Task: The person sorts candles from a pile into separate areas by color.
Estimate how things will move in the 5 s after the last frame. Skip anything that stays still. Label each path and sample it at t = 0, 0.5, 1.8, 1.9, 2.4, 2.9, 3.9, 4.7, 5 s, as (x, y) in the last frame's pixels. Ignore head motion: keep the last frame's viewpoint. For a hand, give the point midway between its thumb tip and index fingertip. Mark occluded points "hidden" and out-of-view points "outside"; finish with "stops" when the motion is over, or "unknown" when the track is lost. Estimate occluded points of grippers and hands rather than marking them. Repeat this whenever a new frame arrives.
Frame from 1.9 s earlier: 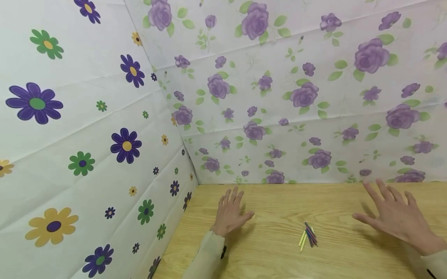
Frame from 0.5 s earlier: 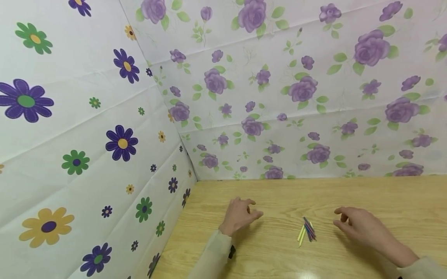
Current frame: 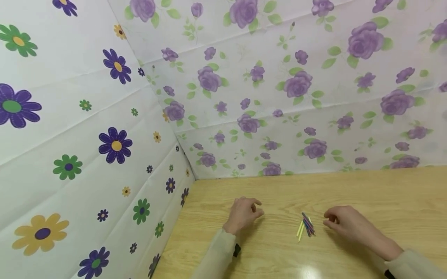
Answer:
blue candle: hidden hidden hidden hidden (306, 221) (305, 221) (299, 212) (298, 209) (298, 208)
left hand: (259, 207) (268, 208) (289, 211) (290, 210) (296, 213) (294, 214) (286, 209) stops
right hand: (318, 219) (311, 227) (305, 229) (306, 229) (307, 228) stops

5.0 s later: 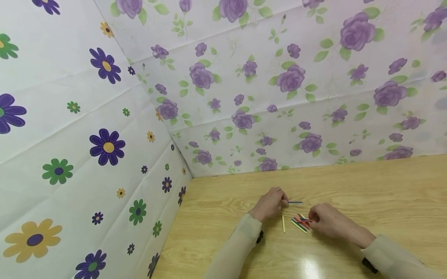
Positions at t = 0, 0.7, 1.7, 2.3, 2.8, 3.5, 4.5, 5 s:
blue candle: (294, 202) (292, 200) (289, 191) (289, 187) (290, 185) stops
blue candle: (305, 219) (305, 216) (308, 199) (307, 192) (304, 189) (301, 189) (297, 187) (296, 186)
red candle: hidden (308, 222) (351, 266) (351, 266) hidden hidden hidden hidden
left hand: (282, 201) (280, 199) (278, 193) (279, 189) (279, 186) (280, 185) stops
right hand: (306, 221) (309, 218) (309, 200) (308, 194) (306, 191) (302, 189) (298, 186) (298, 186)

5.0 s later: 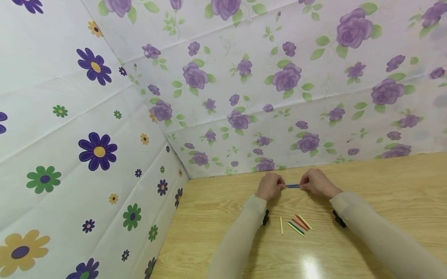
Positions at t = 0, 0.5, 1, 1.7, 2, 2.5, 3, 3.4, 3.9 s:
left hand: (281, 185) (281, 185) (280, 184) (276, 187) (276, 190) (277, 196) (277, 201) (280, 205) (282, 209)
right hand: (295, 186) (295, 185) (295, 185) (300, 191) (302, 197) (312, 210) (326, 219) (340, 224) (358, 238)

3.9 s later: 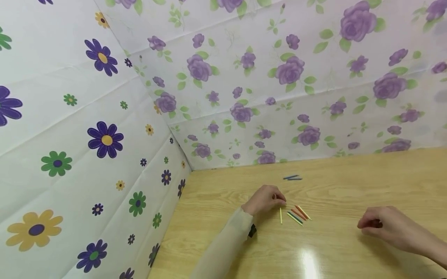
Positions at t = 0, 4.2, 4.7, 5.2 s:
left hand: (282, 201) (284, 210) (284, 208) (282, 207)

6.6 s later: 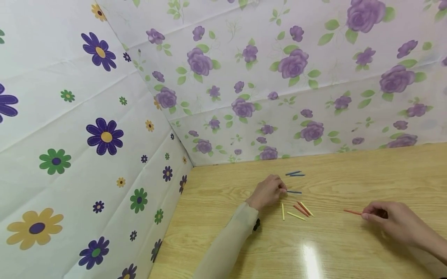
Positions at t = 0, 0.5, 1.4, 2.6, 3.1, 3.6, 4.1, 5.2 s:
blue candle: (294, 192) (293, 187) (293, 184) (292, 181) stops
red candle: (354, 212) (353, 198) (349, 186) (344, 175) (343, 173) (338, 173) (336, 173) (335, 174)
left hand: (282, 189) (281, 187) (282, 184) (282, 180) stops
right hand: (356, 213) (355, 200) (349, 189) (344, 178) (342, 176) (338, 176) stops

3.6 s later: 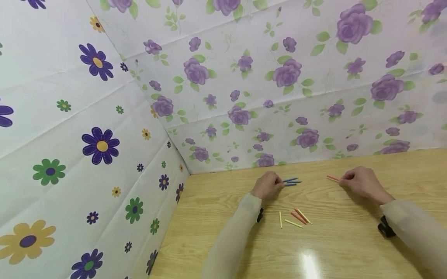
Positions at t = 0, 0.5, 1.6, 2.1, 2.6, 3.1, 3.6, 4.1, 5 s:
left hand: (279, 184) (278, 184) (278, 184) (278, 185) (278, 184) (278, 183) (278, 187) (280, 194) (287, 208)
right hand: (333, 182) (331, 181) (331, 182) (331, 182) (332, 180) (333, 179) (327, 187) (318, 198) (306, 215)

